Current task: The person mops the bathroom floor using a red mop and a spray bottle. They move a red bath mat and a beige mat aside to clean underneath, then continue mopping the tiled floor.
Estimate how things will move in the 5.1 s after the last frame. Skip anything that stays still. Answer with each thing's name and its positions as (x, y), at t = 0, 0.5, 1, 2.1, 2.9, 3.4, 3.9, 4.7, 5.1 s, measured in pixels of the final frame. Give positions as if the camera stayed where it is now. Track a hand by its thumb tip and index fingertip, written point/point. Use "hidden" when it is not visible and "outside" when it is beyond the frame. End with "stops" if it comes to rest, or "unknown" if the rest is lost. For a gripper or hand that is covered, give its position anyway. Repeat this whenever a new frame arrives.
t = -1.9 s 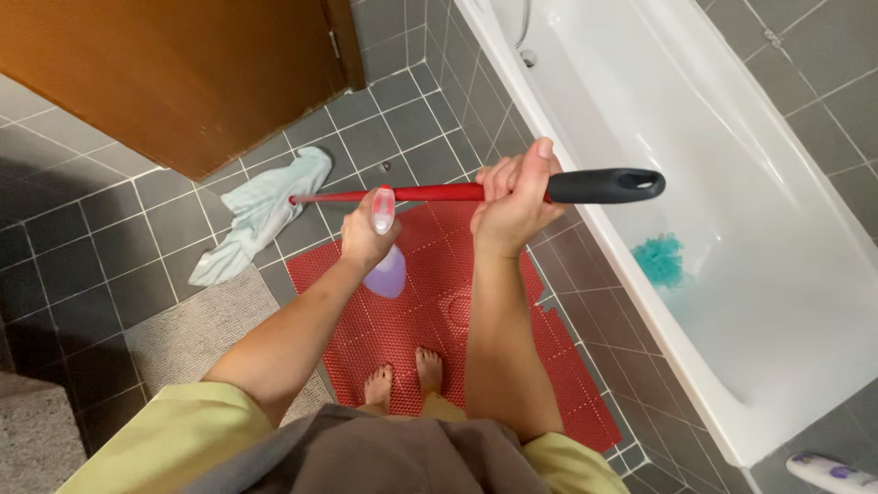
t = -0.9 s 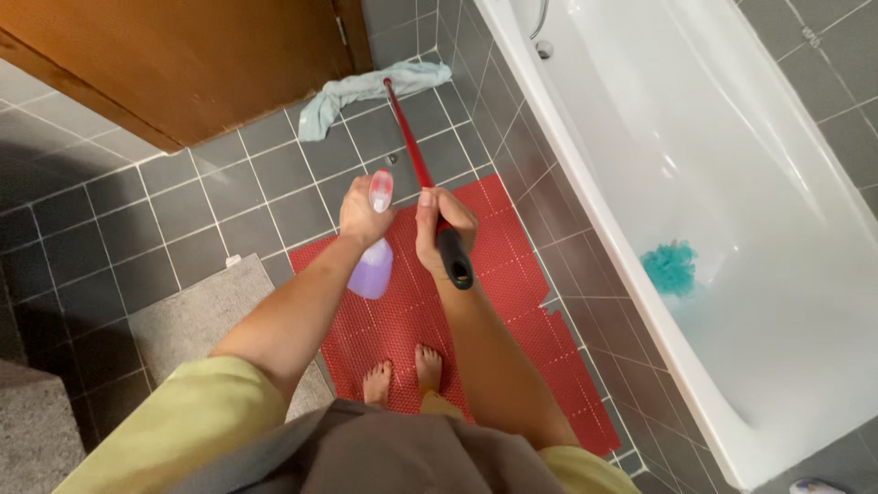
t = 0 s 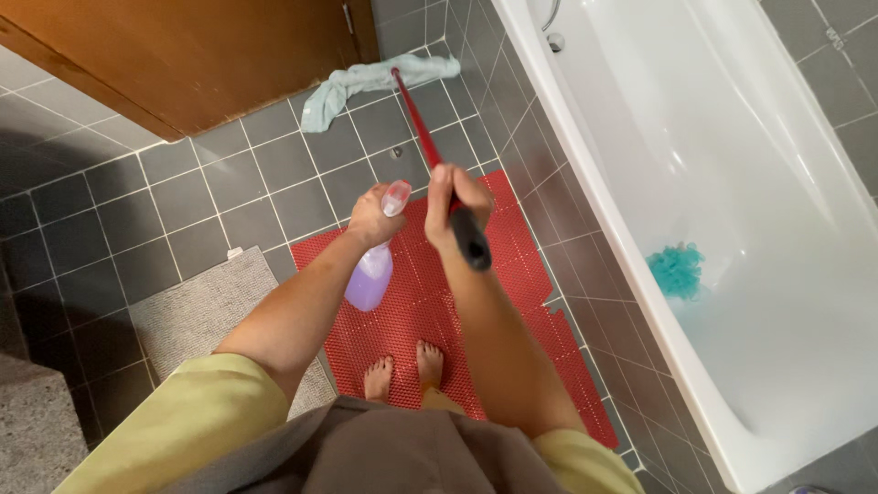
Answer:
red-handled mop with light blue cloth: (423, 137) (478, 133) (411, 149) (184, 150) (179, 26) outside outside outside outside
purple spray bottle: (370, 266) (396, 256) (382, 270) (241, 189) (189, 180) (202, 75) (117, 114) (126, 141) (124, 147)
left hand: (402, 220)/(398, 192) (423, 211)/(421, 179) (410, 197)/(399, 167) (260, 207)/(243, 177) (222, 113)/(218, 105) (201, 85)/(199, 89) (159, 52)/(159, 66) (199, 108)/(190, 114) (194, 137)/(197, 130)
right hand: (442, 162)/(438, 185) (542, 136)/(528, 173) (362, 160)/(384, 200) (30, 141)/(80, 161) outside/(60, 5) outside outside outside outside

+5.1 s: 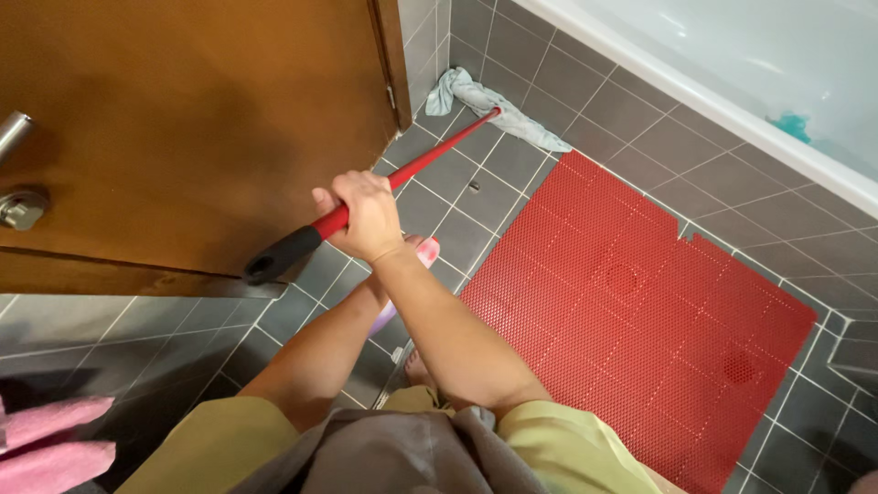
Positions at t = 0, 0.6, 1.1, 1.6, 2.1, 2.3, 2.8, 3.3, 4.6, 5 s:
red-handled mop with light blue cloth: (414, 166) (460, 206) (585, 180) (699, 234) (750, 281) (792, 298) (797, 322) (874, 349) (824, 368) (851, 392)
purple spray bottle: (386, 313) (455, 253) (456, 304) (488, 316) (513, 315) (522, 318) (526, 316) (583, 336) (646, 370) (664, 382)
left hand: (436, 267)/(433, 260) (460, 265)/(464, 239) (489, 267)/(493, 242) (526, 282)/(530, 256) (554, 283)/(559, 256) (562, 287)/(570, 259) (568, 292)/(578, 266) (621, 309)/(631, 279) (682, 354)/(702, 328) (702, 373)/(724, 347)
right hand: (317, 192)/(343, 205) (350, 238)/(374, 253) (612, 176)/(593, 197) (788, 217)/(745, 237) (859, 274)/(814, 292) outside outside outside outside outside

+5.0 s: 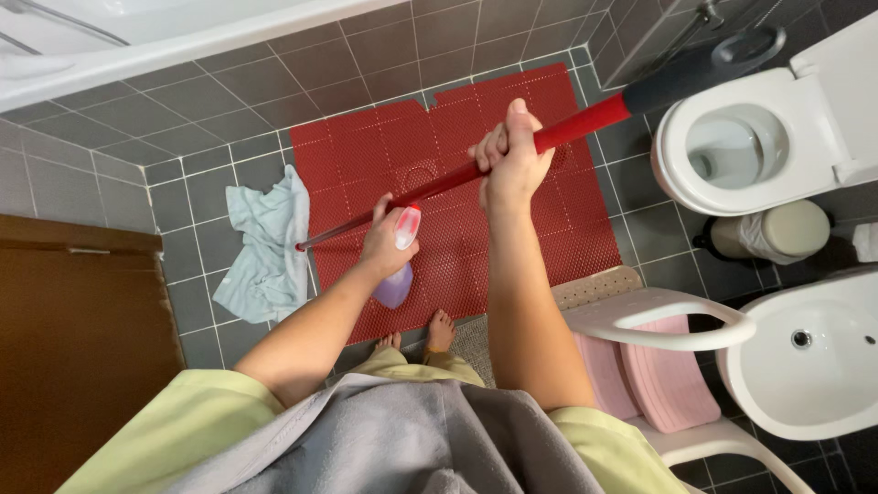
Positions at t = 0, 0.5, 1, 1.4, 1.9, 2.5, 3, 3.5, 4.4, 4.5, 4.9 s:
red-handled mop with light blue cloth: (446, 182) (444, 189) (420, 179) (419, 198) (429, 230) (367, 240) (280, 199) (311, 230) (408, 293) stops
purple spray bottle: (395, 279) (377, 277) (357, 259) (355, 270) (347, 294) (310, 311) (250, 285) (295, 289) (384, 314) stops
red perforated bath mat: (460, 213) (460, 213) (460, 213) (460, 213) (460, 213) (460, 213) (460, 213) (460, 213) (460, 213) (460, 213) (419, 222)
left hand: (414, 244)/(408, 212) (404, 243)/(403, 211) (390, 225)/(395, 194) (389, 238)/(396, 206) (382, 268)/(395, 243) (340, 285)/(346, 253) (282, 254)/(279, 220) (313, 266)/(310, 236) (390, 316)/(398, 297) stops
right hand: (522, 101)/(511, 146) (530, 114)/(514, 154) (509, 120)/(488, 158) (506, 157)/(485, 192) (506, 193)/(496, 230) (408, 204)/(400, 222) (269, 220)/(292, 209) (324, 247)/(334, 236) (428, 301)/(439, 307) (428, 307)/(437, 312) (427, 310)/(437, 319)

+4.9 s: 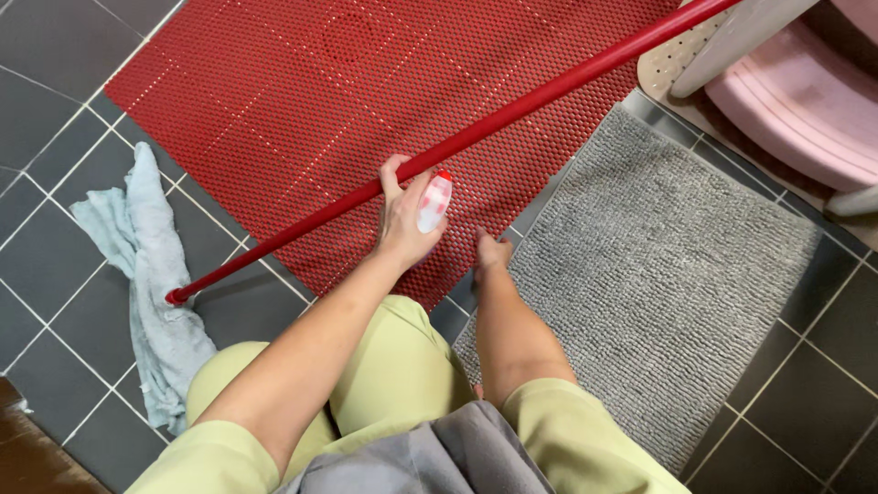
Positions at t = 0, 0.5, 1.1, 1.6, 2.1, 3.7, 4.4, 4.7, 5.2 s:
red-handled mop with light blue cloth: (446, 148) (431, 150) (172, 48) outside hidden hidden hidden hidden hidden
purple spray bottle: (431, 213) (428, 213) (247, 136) outside outside hidden hidden hidden outside
red perforated bath mat: (384, 89) (378, 93) (385, 32) outside outside outside outside outside outside
left hand: (440, 215)/(432, 164) (438, 208)/(430, 160) (261, 122)/(194, 46) outside unknown
right hand: (478, 226)/(498, 234) (478, 217)/(481, 210) (407, 121)/(403, 102) (369, 31)/(378, 6) outside unknown

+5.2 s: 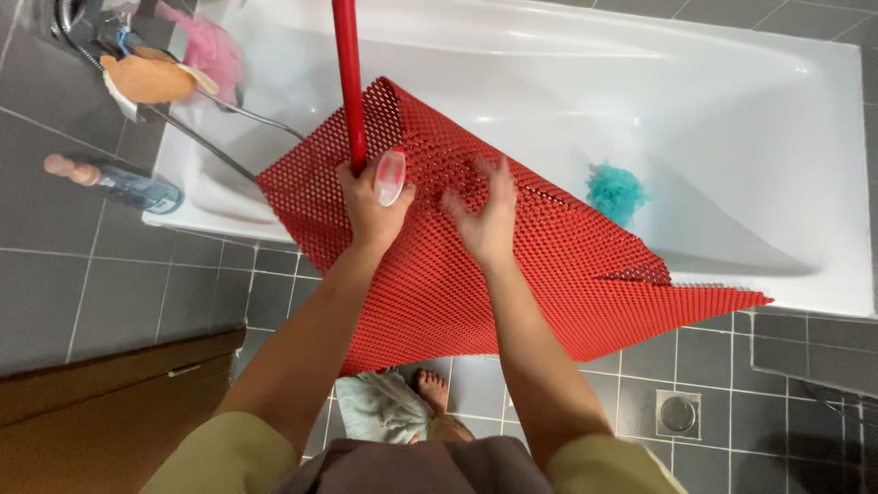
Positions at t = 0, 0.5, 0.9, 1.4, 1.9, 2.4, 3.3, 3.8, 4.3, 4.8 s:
red-handled mop with light blue cloth: (357, 144) (332, 146) (300, 162) (348, 198) (362, 192) (342, 200) (334, 247) (370, 418) outside outside
purple spray bottle: (390, 180) (376, 181) (353, 196) (397, 232) (409, 233) (390, 237) (382, 320) (329, 471) outside outside
red perforated bath mat: (460, 261) (460, 246) (462, 264) (482, 274) (490, 274) (498, 264) (534, 293) stops
left hand: (412, 188)/(388, 158) (391, 181)/(369, 151) (365, 198)/(345, 166) (405, 218)/(394, 198) (416, 221)/(410, 202) (400, 231)/(388, 209) (390, 291)/(370, 259) (345, 419)/(334, 387) (351, 480)/(347, 451) outside
right hand: (447, 197)/(492, 152) (480, 223)/(490, 177) (459, 235)/(478, 204) (429, 252)/(461, 217) (444, 223)/(468, 203) (428, 251)/(455, 224) (318, 234)/(327, 180) (356, 316)/(364, 338) (430, 471)/(433, 489) outside

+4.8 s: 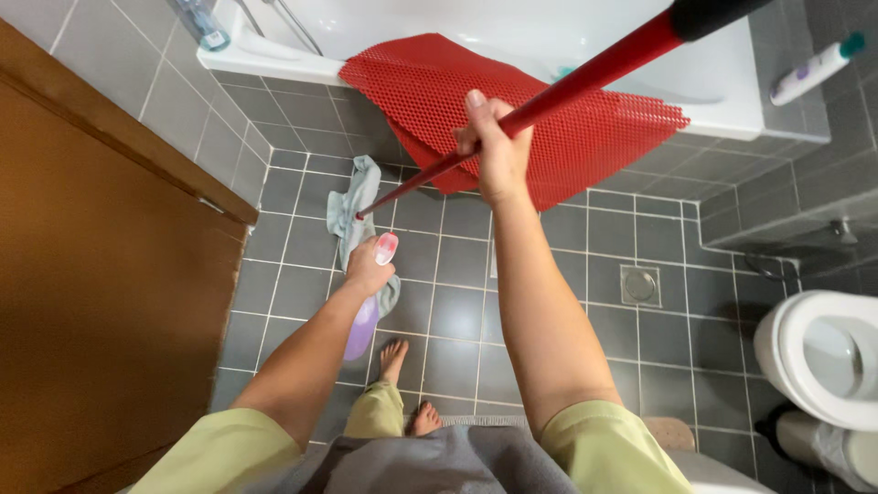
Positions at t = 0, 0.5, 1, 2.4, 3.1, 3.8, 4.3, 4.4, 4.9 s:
red-handled mop with light blue cloth: (453, 161) (496, 222) (502, 253) (486, 331) (514, 412) (567, 459) (694, 370) (697, 376) (704, 432)
purple spray bottle: (364, 318) (368, 352) (351, 363) (394, 358) (430, 412) (519, 397) (488, 398) (487, 398) (508, 425)
left hand: (388, 264)/(385, 245) (393, 293)/(386, 281) (385, 301)/(379, 285) (434, 320)/(438, 296) (500, 336)/(497, 346) (531, 390)/(532, 376) (536, 381)/(554, 354) (538, 380)/(556, 355) (592, 411)/(597, 379)
right hand: (477, 96)/(478, 136) (548, 175)/(532, 208) (595, 221)/(570, 235) (516, 335)/(505, 343) (526, 443)/(505, 459) (413, 419)/(443, 461) (611, 355)/(611, 378) (625, 361)/(624, 383) (578, 367)/(590, 410)

